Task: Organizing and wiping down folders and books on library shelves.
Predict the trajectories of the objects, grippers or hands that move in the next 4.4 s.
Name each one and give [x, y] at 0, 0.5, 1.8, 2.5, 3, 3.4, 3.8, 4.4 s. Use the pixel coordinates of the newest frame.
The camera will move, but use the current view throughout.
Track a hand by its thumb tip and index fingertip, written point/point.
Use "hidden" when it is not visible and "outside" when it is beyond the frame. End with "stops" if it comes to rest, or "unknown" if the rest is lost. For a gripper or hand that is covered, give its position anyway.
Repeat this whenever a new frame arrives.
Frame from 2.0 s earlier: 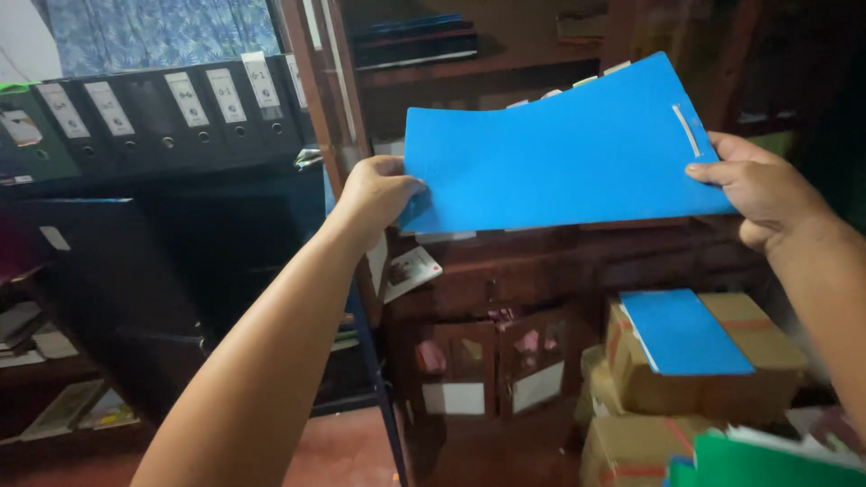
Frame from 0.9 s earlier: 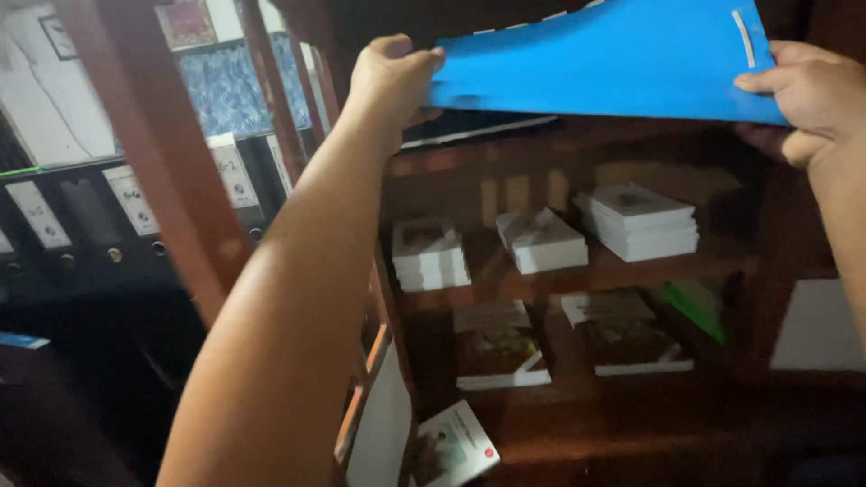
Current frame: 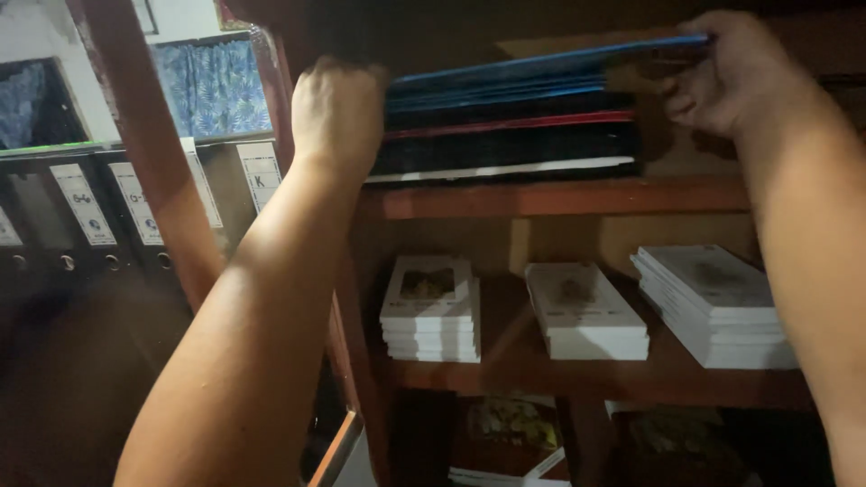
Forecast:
blue folder with index tabs: [534, 61] [487, 82] [513, 104] hidden hidden hidden hidden hidden
white Leveled Reader book with girls on a bicycle: [582, 298] [582, 298] [582, 298] [582, 298] [611, 320] [606, 307] [666, 330] [806, 455]
left hand: [360, 95]/[375, 84] [433, 108]/[443, 62] [481, 155]/[460, 94] [621, 334]/[608, 267] [587, 322]/[554, 301] [582, 285]/[555, 293] [615, 304]/[590, 311] [590, 363]/[639, 368]
right hand: [689, 24]/[676, 41] [608, 82]/[600, 41] [620, 171]/[611, 104] [705, 350]/[686, 286] [649, 339]/[654, 314] [637, 314]/[646, 304] [711, 313]/[748, 328] outside

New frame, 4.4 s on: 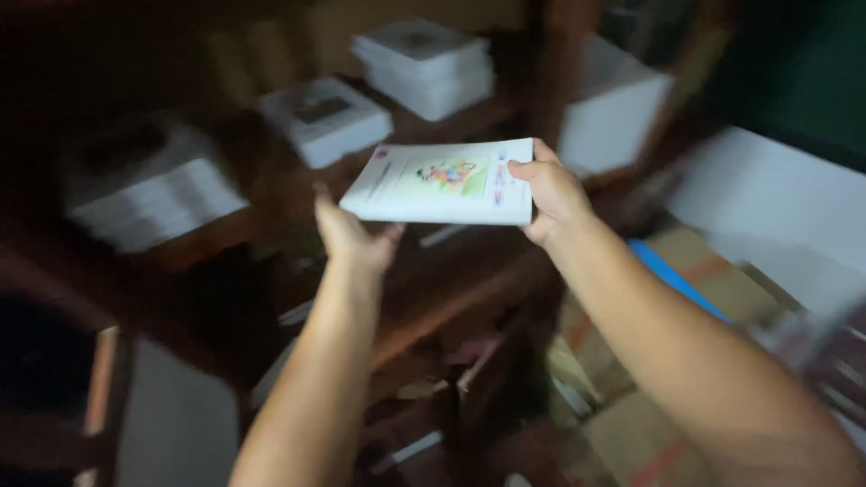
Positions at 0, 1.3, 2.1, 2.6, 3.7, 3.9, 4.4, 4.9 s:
white Leveled Reader book with girls on a bicycle: [444, 180] hidden hidden outside outside outside outside outside

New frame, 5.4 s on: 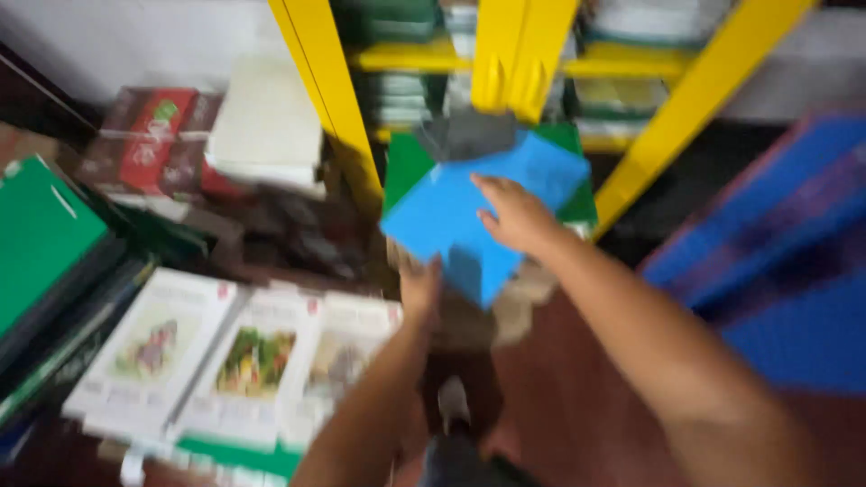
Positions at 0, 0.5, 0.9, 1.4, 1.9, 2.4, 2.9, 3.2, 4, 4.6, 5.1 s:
blue folder with white fastener: [480, 216] [444, 226] [457, 211] [451, 229] [449, 219] [447, 216] [417, 217] [417, 222] [436, 225] [425, 229] [437, 238]
dark gray wiping cloth: [468, 135] [447, 131] [434, 175] [525, 188] [526, 165] [385, 184] [393, 249] [492, 186] [363, 166] [425, 171] [472, 150]
left hand: [443, 259]/[416, 262] [394, 249]/[369, 221] [367, 192]/[364, 204] [386, 200]/[384, 178] [409, 193]/[388, 167] [331, 184]/[323, 165] [369, 184]/[365, 175] [383, 215]/[372, 189] [390, 230]/[368, 202] [387, 230]/[370, 201] [379, 192]/[375, 169]
right hand: [485, 219]/[477, 180] [467, 150]/[463, 127] [428, 210]/[432, 193] [478, 212]/[491, 183] [480, 182]/[497, 164] [365, 213]/[362, 185] [380, 271]/[376, 248] [451, 207]/[462, 192] [356, 192]/[346, 175] [405, 203]/[403, 181] [476, 176]/[472, 148]

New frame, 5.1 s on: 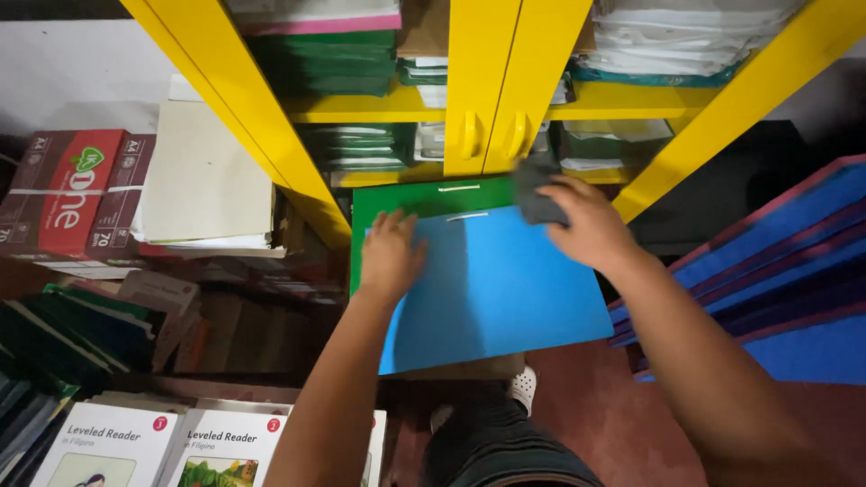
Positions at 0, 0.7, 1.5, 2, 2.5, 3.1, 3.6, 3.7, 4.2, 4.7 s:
blue folder with white fastener: [487, 288] [518, 270] [613, 319] [649, 399] outside outside hidden hidden hidden hidden
dark gray wiping cloth: [539, 192] [488, 174] [488, 174] [488, 174] [488, 174] hidden hidden hidden hidden hidden
left hand: [421, 249]/[412, 220] [467, 233]/[440, 212] [548, 320]/[537, 316] [463, 371]/[500, 335] outside unknown
right hand: [553, 229]/[541, 193] [514, 222]/[504, 193] [560, 433]/[549, 408] outside/[720, 471] outside outside unknown

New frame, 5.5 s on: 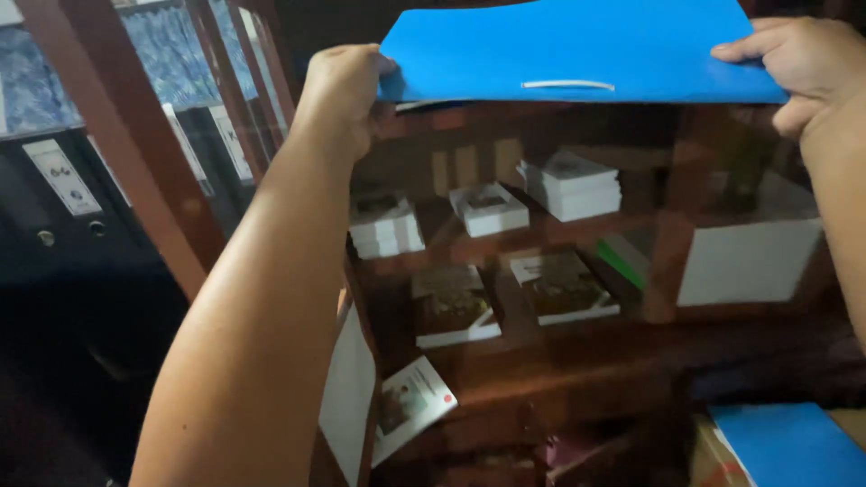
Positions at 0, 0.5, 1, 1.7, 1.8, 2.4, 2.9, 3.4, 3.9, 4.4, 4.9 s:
blue folder with white fastener: [575, 51] [516, 29] [494, 19] [461, 39] [459, 35] [446, 49] hidden hidden hidden hidden hidden
white Leveled Reader book with teal picture of a boy: [487, 203] [487, 203] [487, 203] [487, 203] [487, 203] [487, 203] [487, 203] [487, 203] [525, 204] [537, 220] [598, 241]
left hand: [383, 54]/[386, 49] [366, 6]/[376, 19] [386, 49]/[410, 9] [377, 64]/[394, 35] [371, 66]/[389, 35] [372, 73]/[380, 47] [412, 105]/[421, 78] [511, 187]/[513, 169] [505, 194]/[498, 206] [518, 197]/[509, 206] [613, 251]/[572, 235]
right hand: [726, 43]/[735, 26] [628, 19]/[638, 17] [565, 12]/[575, 2] [525, 18]/[526, 31] [527, 16]/[526, 28] [508, 46]/[499, 35] [528, 74]/[532, 78] [576, 177]/[581, 173] [559, 204]/[561, 198] [565, 218]/[567, 213] [665, 237]/[677, 248]

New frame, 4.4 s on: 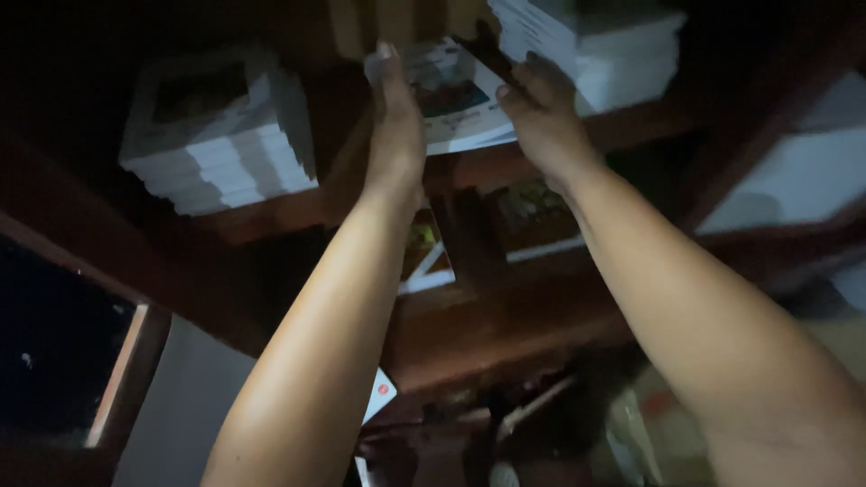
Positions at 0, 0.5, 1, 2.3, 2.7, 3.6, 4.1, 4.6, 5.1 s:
white Leveled Reader book with teal picture of a boy: [449, 95] [605, 254] outside hidden hidden hidden hidden hidden hidden
left hand: [386, 61]/[391, 65] [591, 257]/[502, 181] [645, 402]/[710, 461] unknown
right hand: [504, 90]/[512, 70] [713, 189]/[717, 189] outside unknown

